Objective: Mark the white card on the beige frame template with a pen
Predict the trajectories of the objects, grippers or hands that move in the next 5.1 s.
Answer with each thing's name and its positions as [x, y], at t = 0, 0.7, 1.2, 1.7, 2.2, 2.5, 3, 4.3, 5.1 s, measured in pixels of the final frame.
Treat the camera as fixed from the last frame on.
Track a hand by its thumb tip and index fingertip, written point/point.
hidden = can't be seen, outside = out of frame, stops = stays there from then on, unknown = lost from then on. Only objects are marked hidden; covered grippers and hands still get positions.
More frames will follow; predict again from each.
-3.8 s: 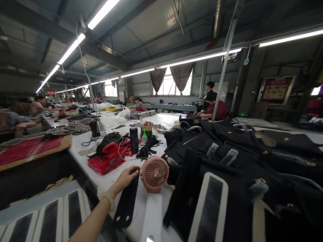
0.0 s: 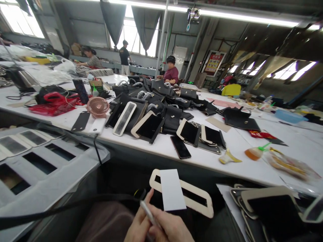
white pen: [149, 214] [196, 204] [188, 186] [181, 170] [193, 173] [202, 176] [195, 176] [175, 181] [174, 180]
white card: [172, 190] [172, 188] [170, 185] [170, 184] [171, 182] [170, 182] [170, 182] [168, 175] [168, 174]
left hand: [158, 237]/[158, 204] [169, 211]/[177, 192] [171, 203]/[175, 190] [171, 198]/[175, 187] [168, 194]/[173, 189] [168, 193]/[174, 188] [168, 194]/[174, 187] [166, 190]/[170, 186] [165, 188]/[171, 185]
right hand: [151, 233]/[145, 207] [207, 184]/[196, 215] [194, 170]/[189, 183] [177, 166]/[174, 166] [186, 164]/[185, 173] [222, 163]/[207, 179] [200, 160]/[198, 172] [165, 174]/[164, 177] [165, 173]/[164, 174]

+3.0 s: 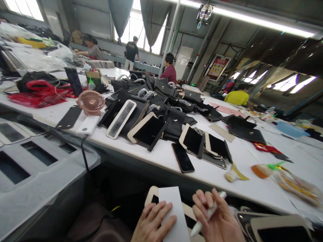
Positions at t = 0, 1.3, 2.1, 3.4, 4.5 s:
white pen: [208, 214] [178, 211] stops
white card: [173, 214] [170, 202] stops
left hand: [168, 228]/[176, 216] [166, 222]/[170, 213] [165, 219]/[171, 213] stops
right hand: [216, 190]/[212, 206] [166, 198]/[164, 202] [166, 199]/[165, 197] stops

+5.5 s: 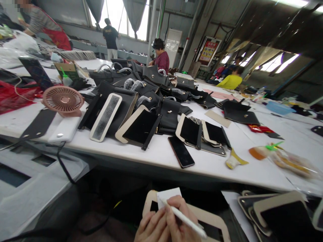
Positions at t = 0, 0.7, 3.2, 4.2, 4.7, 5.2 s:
white pen: [185, 219] [184, 219] [193, 213] [182, 215] stops
right hand: [167, 207]/[166, 210] [167, 206]/[165, 209] [179, 205]/[175, 207] [170, 206]/[168, 210] stops

